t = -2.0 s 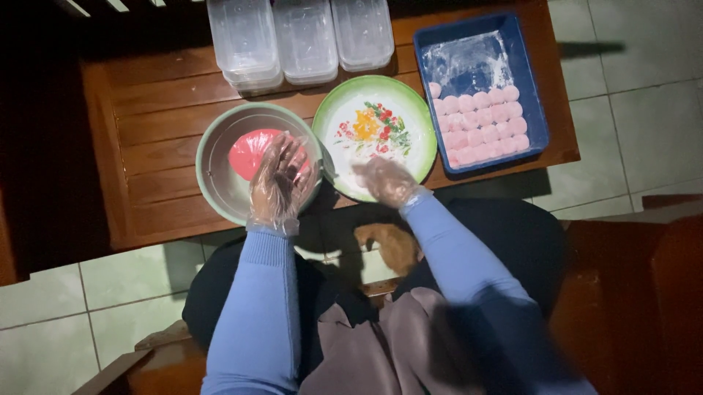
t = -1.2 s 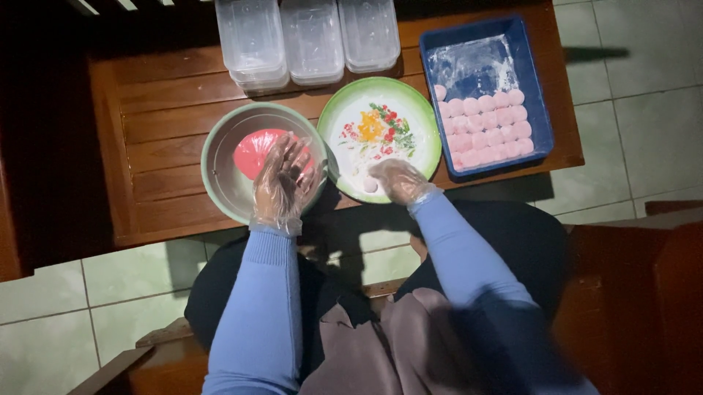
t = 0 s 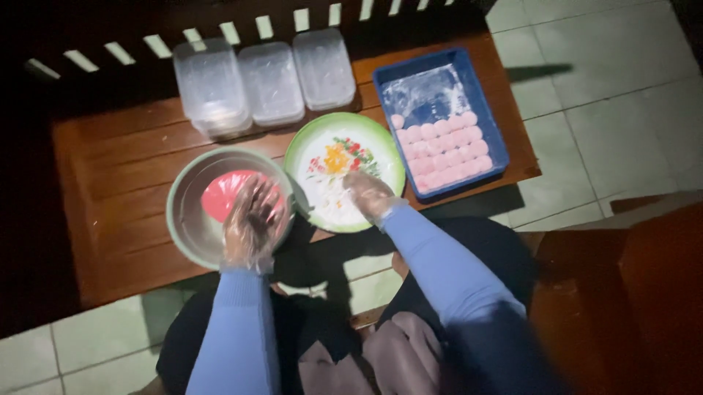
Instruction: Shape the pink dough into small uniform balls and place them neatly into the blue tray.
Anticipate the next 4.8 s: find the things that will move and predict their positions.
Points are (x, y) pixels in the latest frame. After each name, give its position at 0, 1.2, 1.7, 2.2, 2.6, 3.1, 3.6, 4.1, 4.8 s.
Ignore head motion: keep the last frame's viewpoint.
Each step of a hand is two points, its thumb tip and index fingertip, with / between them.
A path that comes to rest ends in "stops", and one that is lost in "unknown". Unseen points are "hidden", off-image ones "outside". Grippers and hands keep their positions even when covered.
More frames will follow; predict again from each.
flour-coated pink dough ball: (350, 181) (409, 117) (411, 113) (407, 117) stops
left hand: (245, 188)/(256, 176) (262, 172)/(268, 171) (265, 173)/(269, 171) (262, 179)/(268, 171) (236, 188)/(236, 179) (170, 234)/(156, 228) (205, 243)/(183, 231) (200, 245)/(187, 235) (193, 246)/(179, 236)
right hand: (350, 192)/(348, 183) (410, 117)/(405, 110) (416, 104)/(411, 105) (411, 100)/(405, 102) (369, 133)/(375, 126) (267, 229)/(267, 218) (234, 235)/(234, 230) (246, 229)/(249, 220) (224, 211)/(215, 207)

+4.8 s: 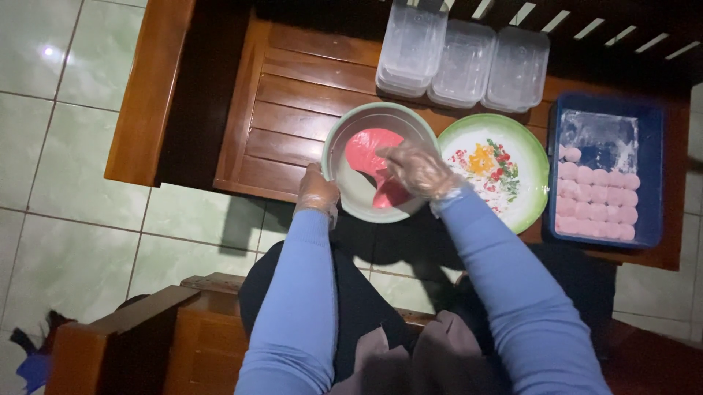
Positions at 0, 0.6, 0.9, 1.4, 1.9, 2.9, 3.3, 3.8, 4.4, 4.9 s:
stretchy piece of pink dough: (384, 176) (396, 176) (404, 178) (389, 171) (391, 174) (398, 182) (401, 173) (399, 181) (421, 195) (502, 212)
left hand: (337, 182)/(323, 167) (338, 180)/(326, 167) (342, 161)/(316, 134) (381, 181)/(379, 174) (390, 184)/(383, 177) (385, 174)/(386, 179) (395, 181)/(396, 178) (392, 178)/(391, 187) (392, 172)/(391, 174) (406, 142)/(362, 145)
right hand: (386, 164)/(378, 156) (391, 178)/(396, 175) (402, 162)/(406, 158) (394, 182)/(395, 156) (402, 164)/(399, 150) (401, 177)/(402, 163) (386, 193)/(387, 150) (389, 180)/(389, 169) (404, 199)/(403, 194) (507, 218)/(516, 196)

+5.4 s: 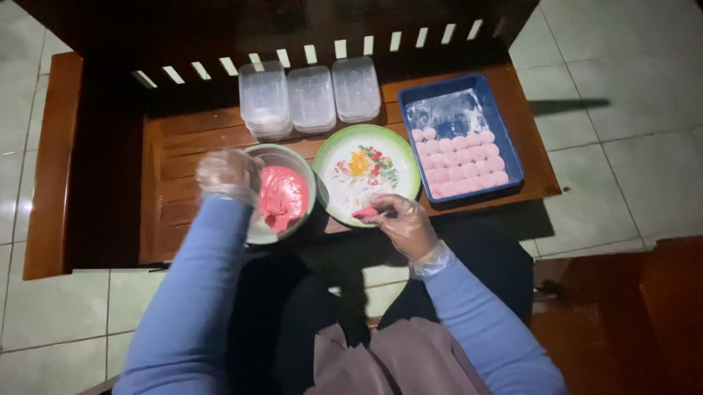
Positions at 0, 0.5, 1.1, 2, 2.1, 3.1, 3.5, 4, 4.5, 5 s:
stretchy piece of pink dough: (366, 213) (349, 221) (342, 212) (354, 201) (353, 205) (343, 207) (353, 201) (345, 208) (337, 203) (344, 211)
left hand: (252, 160)/(249, 176) (353, 227)/(350, 212) (343, 225)/(337, 209) (323, 204)/(319, 191) (337, 207)/(332, 195) (346, 213)/(339, 204) (339, 209)/(338, 205) (354, 214)/(352, 206) (343, 205)/(338, 197) (354, 218)/(342, 202)
right hand: (361, 218)/(372, 200) (352, 230)/(353, 207) (340, 219)/(344, 210) (348, 201)/(359, 192) (349, 205)/(356, 190) (351, 198)/(345, 196) (369, 182)/(366, 166) (338, 212)/(348, 207) (336, 209)/(342, 196) (348, 200)/(340, 196)

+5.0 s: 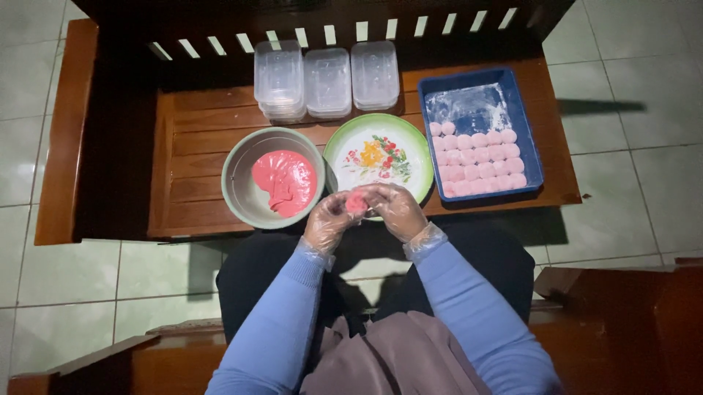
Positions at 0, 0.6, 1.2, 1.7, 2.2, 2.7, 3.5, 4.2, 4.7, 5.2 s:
left hand: (365, 211)/(354, 193) (360, 207)/(354, 201) (342, 199)/(343, 202) (371, 212)/(365, 202) (366, 205)/(360, 190) (367, 215)/(357, 192) (360, 200)/(351, 189) (343, 194)/(339, 194) (379, 213)/(373, 200) (368, 207)/(363, 196)
right hand: (361, 193)/(353, 188) (363, 193)/(359, 188) (382, 174)/(386, 169) (353, 207)/(363, 209) (350, 203)/(355, 187) (359, 201)/(360, 192) (364, 191)/(357, 189) (391, 169)/(382, 175) (359, 190)/(372, 198) (368, 206)/(366, 182)

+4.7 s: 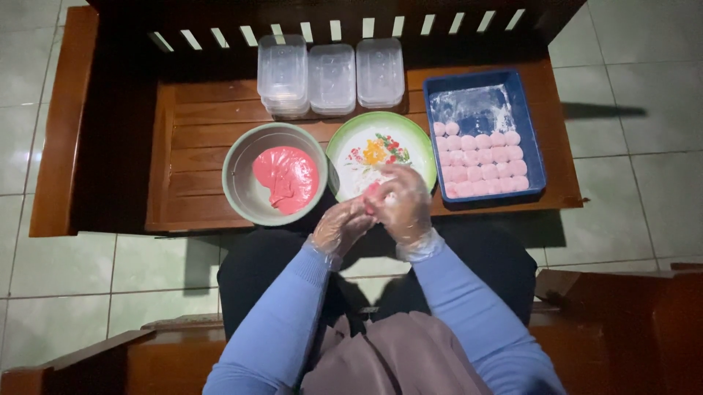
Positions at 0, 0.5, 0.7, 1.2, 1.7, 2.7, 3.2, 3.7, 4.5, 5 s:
stretchy piece of pink dough: (371, 196) (364, 203) (362, 201) (370, 192) (370, 192) (366, 203) (364, 198) (368, 191) (368, 195) (354, 196)
left hand: (383, 213)/(377, 199) (372, 206)/(367, 194) (367, 201)/(360, 193) (348, 195)/(346, 195) (360, 199)/(366, 194) (377, 215)/(369, 194) (360, 199)/(353, 194) (346, 191)/(344, 190) (355, 194)/(358, 194) (355, 193)/(350, 190)
right hand: (364, 189)/(377, 197) (372, 205)/(370, 181) (369, 193)/(368, 185) (394, 171)/(392, 164) (361, 199)/(374, 196) (369, 199)/(371, 190) (367, 190)/(371, 178) (395, 171)/(396, 162) (373, 180)/(387, 179) (380, 180)/(378, 168)

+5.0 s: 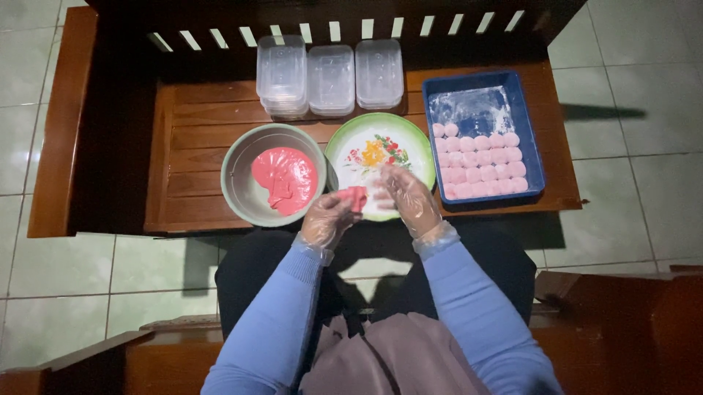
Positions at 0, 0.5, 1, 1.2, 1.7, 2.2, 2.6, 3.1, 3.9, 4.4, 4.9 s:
stretchy piece of pink dough: (354, 197) (367, 197) (368, 192) (364, 195) (356, 193) (365, 204) (363, 198) (364, 203) (367, 192) (359, 198) (361, 189)
left hand: (354, 194)/(350, 191) (361, 202)/(355, 197) (356, 203)/(355, 195) (366, 202)/(368, 198) (368, 210)/(358, 190) (375, 209)/(367, 194) (368, 201)/(357, 186) (362, 195)/(360, 189) (348, 189)/(346, 190) (367, 202)/(360, 190) (358, 194)/(353, 178)
right hand: (379, 182)/(377, 169) (373, 191)/(379, 183) (384, 176)/(385, 171) (360, 196)/(360, 182) (356, 200)/(361, 184) (365, 190)/(364, 184) (358, 205)/(358, 186) (360, 200)/(363, 188) (380, 181)/(387, 158) (354, 210)/(357, 204) (362, 193)/(372, 185)

